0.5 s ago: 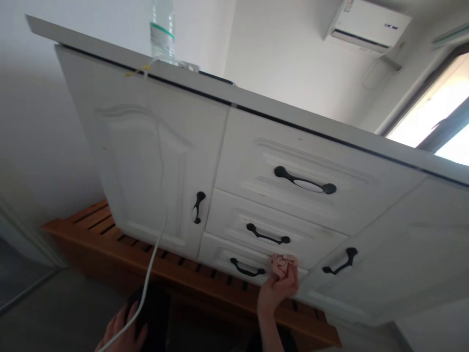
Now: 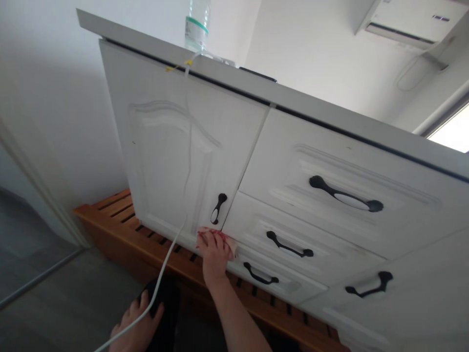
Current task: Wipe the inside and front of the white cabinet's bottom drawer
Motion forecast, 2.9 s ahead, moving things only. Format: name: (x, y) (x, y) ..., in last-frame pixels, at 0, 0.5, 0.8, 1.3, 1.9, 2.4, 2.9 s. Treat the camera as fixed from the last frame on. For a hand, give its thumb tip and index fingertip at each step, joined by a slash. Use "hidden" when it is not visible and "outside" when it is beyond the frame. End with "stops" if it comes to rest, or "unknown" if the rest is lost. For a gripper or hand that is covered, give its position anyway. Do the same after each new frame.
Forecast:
pink cleaning cloth: (217, 242) (289, 279) (318, 304) (231, 248) (233, 254) (227, 248) (220, 253)
left hand: (157, 306)/(148, 295) (160, 303)/(148, 295) (160, 304)/(148, 296) (157, 305)/(147, 296) (162, 300)/(150, 294) stops
right hand: (204, 245)/(199, 236) (281, 285)/(267, 274) (310, 307)/(296, 289) (224, 251)/(219, 240) (218, 257)/(217, 251) (213, 251)/(211, 246) (209, 252)/(209, 246)

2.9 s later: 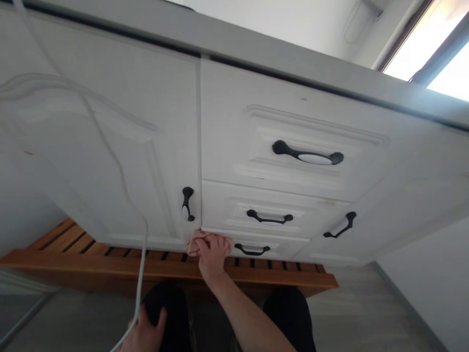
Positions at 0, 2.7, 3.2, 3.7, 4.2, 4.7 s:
pink cleaning cloth: (209, 243) (265, 315) (259, 327) (251, 330) (251, 337) (250, 334)
left hand: (161, 306)/(144, 307) (209, 318)/(208, 300) (257, 324)/(264, 315) unknown
right hand: (197, 247)/(195, 241) (278, 305)/(271, 295) (276, 319)/(261, 301) (254, 334)/(246, 311) (264, 320)/(258, 303) (267, 319)/(257, 312)

